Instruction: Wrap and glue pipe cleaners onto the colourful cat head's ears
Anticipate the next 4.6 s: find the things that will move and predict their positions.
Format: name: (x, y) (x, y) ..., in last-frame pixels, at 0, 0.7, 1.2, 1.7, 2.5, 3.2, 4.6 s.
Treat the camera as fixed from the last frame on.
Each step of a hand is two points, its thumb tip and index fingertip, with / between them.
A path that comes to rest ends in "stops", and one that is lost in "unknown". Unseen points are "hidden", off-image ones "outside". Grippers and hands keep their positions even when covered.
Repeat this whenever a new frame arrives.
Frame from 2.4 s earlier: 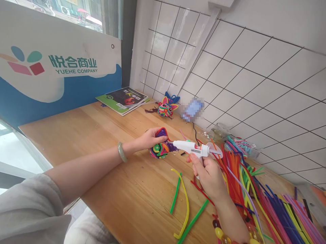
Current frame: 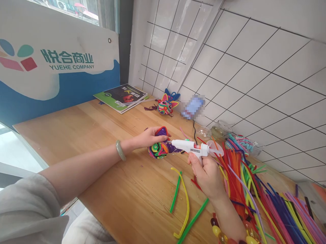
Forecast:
white hot glue gun: (194, 149) (194, 149) (194, 149) (194, 148) (195, 148) (195, 148) (200, 147)
right hand: (192, 155)/(188, 154) (192, 154)/(188, 154) (192, 154)/(189, 156) (192, 154)/(189, 158) (193, 154)/(190, 158) (192, 154)/(190, 159) (203, 155)/(198, 160)

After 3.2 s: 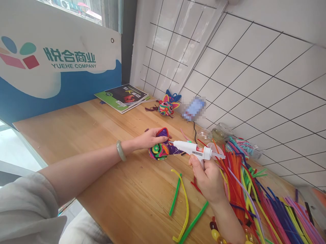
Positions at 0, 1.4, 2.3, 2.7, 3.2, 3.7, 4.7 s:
white hot glue gun: (196, 150) (201, 149) (169, 162) (169, 167) stops
left hand: (169, 138)/(171, 139) (169, 138)/(171, 139) (167, 132)/(166, 135) (171, 140)/(172, 141) (171, 141)/(174, 142) stops
right hand: (193, 157)/(190, 161) (204, 157)/(198, 162) (176, 163)/(178, 169) (178, 155)/(176, 146) (178, 153)/(172, 147) stops

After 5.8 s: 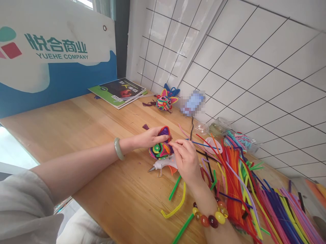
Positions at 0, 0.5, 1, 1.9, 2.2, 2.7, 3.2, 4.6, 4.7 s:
colourful pipe cleaner cat head with purple ears: (160, 146) (160, 146) (161, 146) (161, 146) (161, 146) (160, 146) (163, 145) (162, 137) (162, 137)
left hand: (171, 137)/(171, 140) (169, 132)/(171, 140) (171, 137)/(171, 139) (171, 138)/(169, 140) (170, 138)/(169, 139) (164, 148)/(168, 141) (161, 153)/(170, 141) (163, 142)/(169, 133) (163, 142)/(169, 133)
right hand: (176, 148)/(169, 143) (176, 148)/(169, 143) (176, 149)/(169, 144) (176, 149)/(168, 144) (176, 149)/(168, 143) (176, 149)/(168, 144) (178, 148)/(170, 142) (176, 136)/(168, 134) (176, 136)/(168, 134)

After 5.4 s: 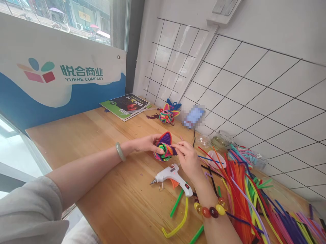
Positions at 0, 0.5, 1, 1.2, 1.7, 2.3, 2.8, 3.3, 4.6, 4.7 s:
left hand: (165, 154)/(171, 145) (165, 154)/(171, 144) (164, 154)/(171, 145) (164, 148)/(171, 142) (164, 147)/(165, 148) (160, 125)/(157, 129) (120, 102)/(122, 108) (164, 152)/(164, 154) (151, 125)/(147, 128) (159, 144)/(157, 144)

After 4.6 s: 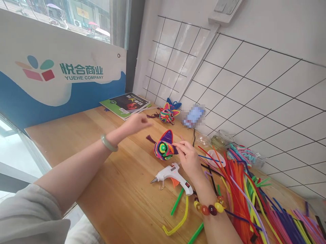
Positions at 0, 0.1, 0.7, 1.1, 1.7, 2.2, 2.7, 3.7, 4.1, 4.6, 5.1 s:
left hand: (151, 124)/(147, 127) (160, 143)/(157, 143) (162, 149)/(161, 152) (136, 110)/(132, 114) (163, 153)/(160, 156) (163, 151)/(163, 152) (135, 101)/(138, 110) (167, 133)/(166, 135) stops

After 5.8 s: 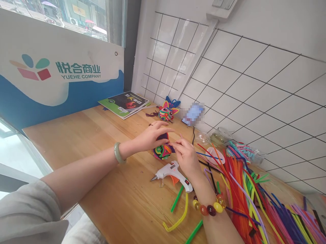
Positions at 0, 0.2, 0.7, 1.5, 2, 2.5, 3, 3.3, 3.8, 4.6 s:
colourful pipe cleaner cat head with purple ears: (162, 148) (162, 148) (161, 147) (161, 148) (161, 148) (161, 148) (160, 148) (162, 147) (164, 148) (166, 153)
left hand: (168, 140)/(173, 132) (168, 137)/(169, 138) (153, 113)/(153, 122) (164, 133)/(162, 135) (164, 133)/(163, 134) (164, 132)/(162, 135) (164, 132)/(164, 134) (163, 140)/(165, 136) (167, 146)/(170, 140) (174, 144)/(175, 143)
right hand: (175, 147)/(168, 144) (174, 147)/(167, 144) (175, 148)/(168, 145) (176, 148)/(168, 145) (175, 148)/(168, 145) (175, 148)/(168, 145) (175, 147)/(168, 145) (176, 147)/(173, 141) stops

